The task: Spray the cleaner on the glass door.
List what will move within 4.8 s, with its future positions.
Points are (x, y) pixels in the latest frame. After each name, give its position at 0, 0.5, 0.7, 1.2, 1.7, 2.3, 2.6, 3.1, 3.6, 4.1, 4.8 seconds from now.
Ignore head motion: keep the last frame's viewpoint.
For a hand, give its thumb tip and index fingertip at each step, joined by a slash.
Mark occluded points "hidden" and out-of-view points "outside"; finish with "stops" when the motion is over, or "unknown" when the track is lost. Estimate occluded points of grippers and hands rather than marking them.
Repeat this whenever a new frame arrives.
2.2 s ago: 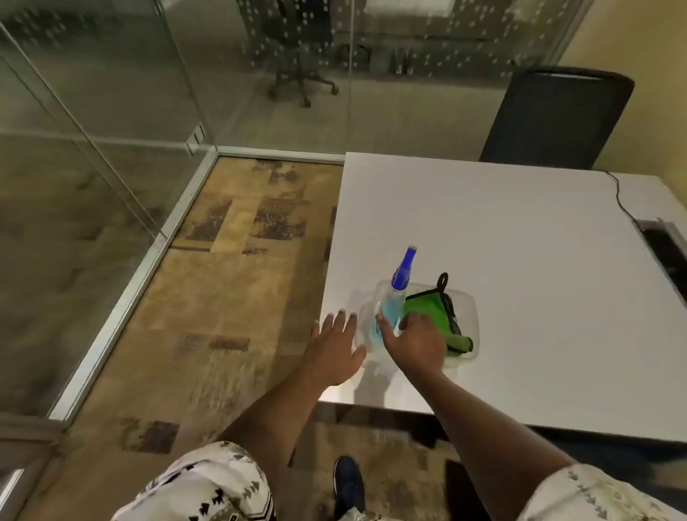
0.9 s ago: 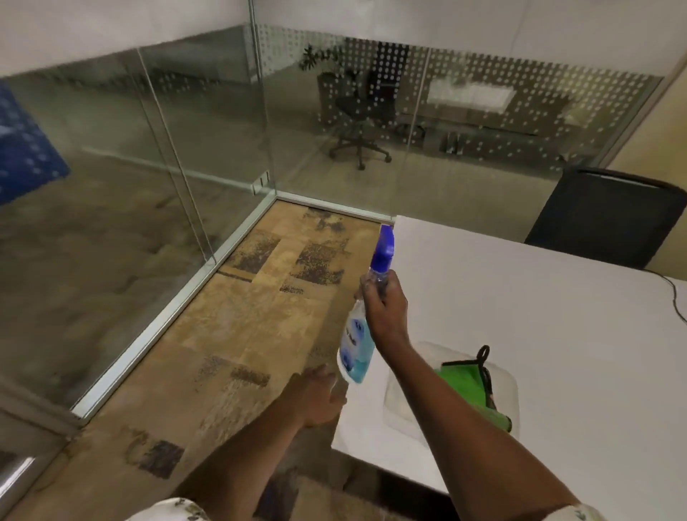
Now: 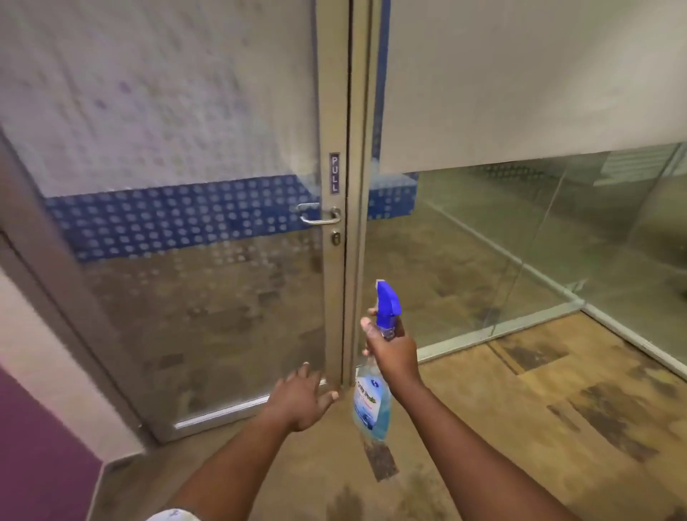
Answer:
blue spray bottle of cleaner: (377, 371) (271, 311) (257, 273) (227, 185) (156, 61) (164, 47) (213, 92) (178, 146) (273, 165) (230, 199) (281, 260)
left hand: (335, 391)/(318, 369) (233, 321)/(213, 309) (222, 277)/(201, 266) (184, 161)/(161, 152) (97, 42)/(61, 9) (73, 43)/(35, 10) (96, 58)/(62, 27) (112, 99)/(84, 74) (179, 134)/(154, 113) (169, 159)/(143, 137) (230, 227)/(207, 200)
right hand: (363, 323)/(368, 313) (251, 277)/(257, 263) (235, 241)/(241, 229) (205, 143)/(213, 144) outside outside (188, 30)/(199, 40) (130, 99)/(142, 104) (256, 122)/(263, 129) (190, 159)/(200, 162) (248, 200)/(263, 204)

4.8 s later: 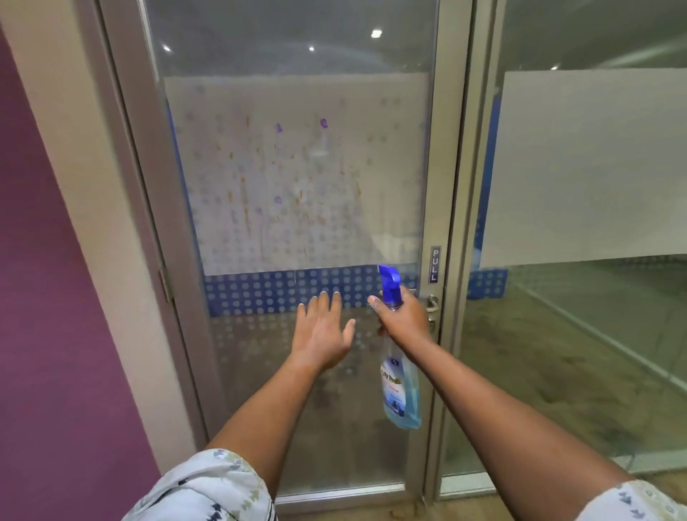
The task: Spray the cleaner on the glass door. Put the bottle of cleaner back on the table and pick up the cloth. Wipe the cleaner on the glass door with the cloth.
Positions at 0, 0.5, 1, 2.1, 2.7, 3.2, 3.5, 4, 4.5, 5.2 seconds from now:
blue spray bottle of cleaner: (397, 357) (622, 493) hidden hidden hidden hidden hidden hidden hidden hidden
green cloth with black trim: hidden hidden hidden hidden hidden hidden hidden outside (397, 483) (326, 353)
left hand: (352, 319)/(333, 293) (552, 417)/(519, 369) outside unknown
right hand: (371, 298)/(382, 301) (572, 396)/(587, 399) outside unknown

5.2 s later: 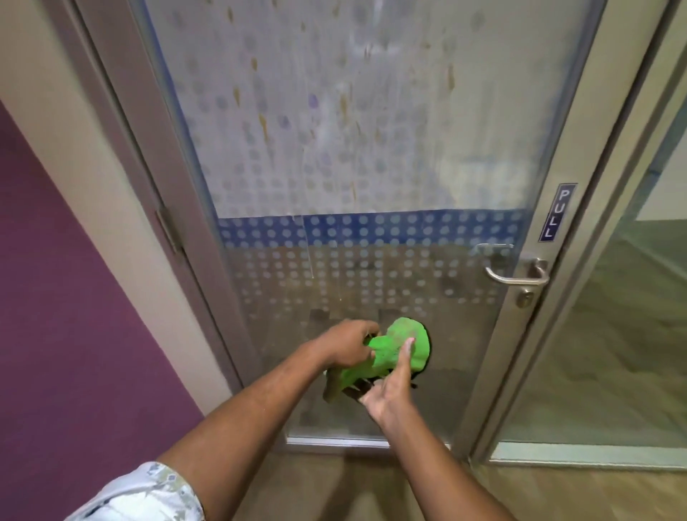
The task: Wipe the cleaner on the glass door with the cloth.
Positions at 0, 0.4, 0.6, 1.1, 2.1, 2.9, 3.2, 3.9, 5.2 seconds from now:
green cloth with black trim: (384, 354) (359, 312) (350, 301) (324, 281) (482, 216) (499, 189) (519, 181) (495, 73) (494, 1)
left hand: (371, 350)/(374, 339) (344, 304)/(351, 298) (330, 294)/(337, 291) (264, 240)/(263, 247) (269, 202)/(262, 179) (280, 204)/(262, 179) (282, 206)/(262, 178) (278, 201)/(262, 179) (223, 49)/(194, 6)
right hand: (409, 337)/(367, 344) (377, 297)/(345, 300) (368, 286)/(339, 291) (338, 247)/(333, 272) (469, 189)/(505, 215) (461, 190)/(513, 191) (511, 160)/(547, 179) (460, 65)/(521, 22) outside

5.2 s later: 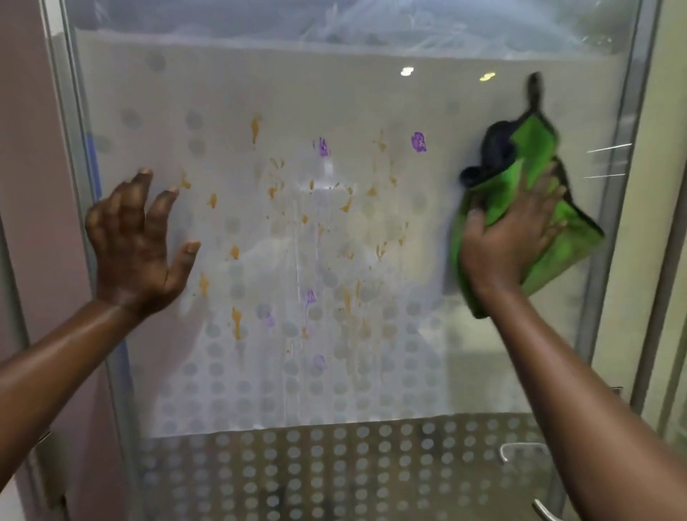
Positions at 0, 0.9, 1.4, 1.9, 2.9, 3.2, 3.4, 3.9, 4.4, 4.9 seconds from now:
green cloth with black trim: (521, 215) (446, 239) (394, 232) (424, 192) (390, 145) (294, 162) (268, 206) (203, 269) (205, 169) (275, 140)
left hand: (195, 235)/(166, 189) (193, 235)/(167, 188) (191, 235)/(166, 188) (189, 234)/(164, 187) (104, 220)/(63, 159) (80, 219)/(45, 165) stops
right hand: (476, 207)/(533, 162) (425, 277)/(411, 228) (374, 266)/(359, 216) (384, 216)/(392, 157) (360, 161)/(347, 104) (250, 190)/(252, 125) (264, 241)/(230, 207) (192, 308)/(155, 267) (183, 206)/(163, 145) (254, 177)/(228, 126)

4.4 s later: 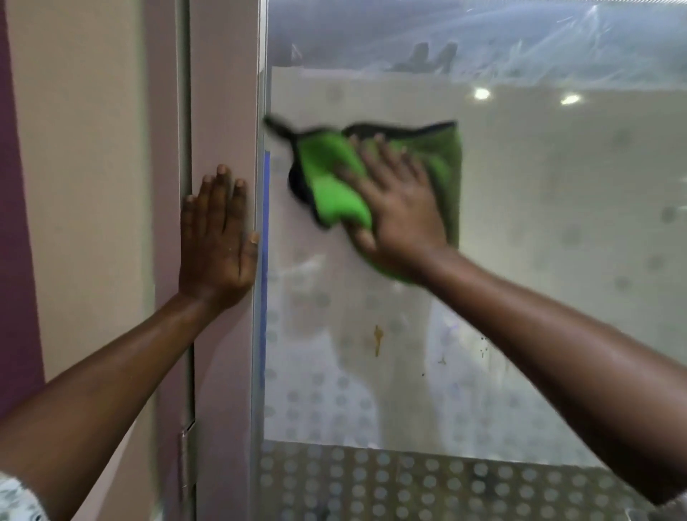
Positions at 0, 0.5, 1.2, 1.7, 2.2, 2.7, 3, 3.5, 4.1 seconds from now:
green cloth with black trim: (374, 191) (448, 168) (430, 280) (314, 467) (365, 334) (491, 395) (612, 370) (418, 367) (640, 281)
left hand: (251, 229)/(235, 181) (250, 232)/(235, 183) (272, 307)/(251, 260) (271, 306)/(253, 260) (283, 301)/(260, 253) (300, 307)/(262, 256) stops
right hand: (348, 225)/(339, 168) (421, 201)/(400, 152) (417, 312)/(393, 267) (304, 504)/(289, 445) (341, 361)/(347, 300) (474, 416)/(470, 356) (601, 349)/(654, 356) (412, 392)/(399, 341) (618, 257)/(680, 248)

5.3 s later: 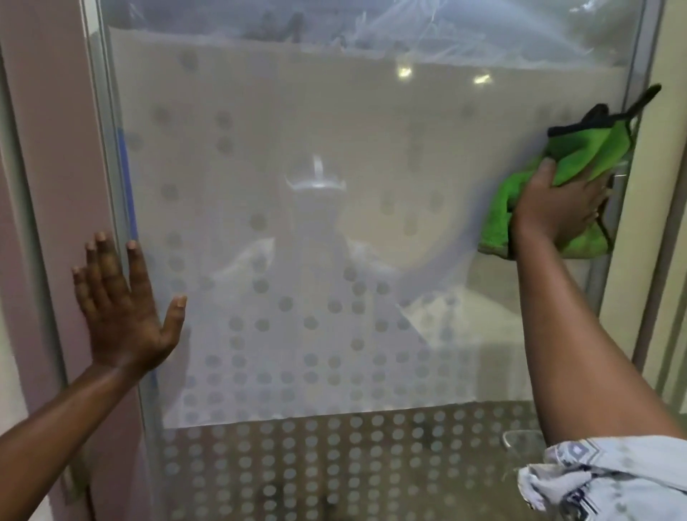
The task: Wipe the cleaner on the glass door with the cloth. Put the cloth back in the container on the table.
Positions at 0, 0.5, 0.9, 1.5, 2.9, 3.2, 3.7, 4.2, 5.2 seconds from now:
green cloth with black trim: (558, 188) (331, 117) (205, 216) (250, 393) (197, 486) outside outside outside hidden
left hand: (183, 291)/(126, 241) (182, 291)/(127, 244) (146, 290)/(110, 243) (113, 299)/(85, 257) (129, 335)/(98, 299) (144, 401)/(117, 358) outside outside unknown
right hand: (553, 162)/(608, 166) (283, 126)/(318, 64) (175, 249)/(167, 185) (247, 423)/(222, 392) outside/(168, 482) outside outside outside unknown

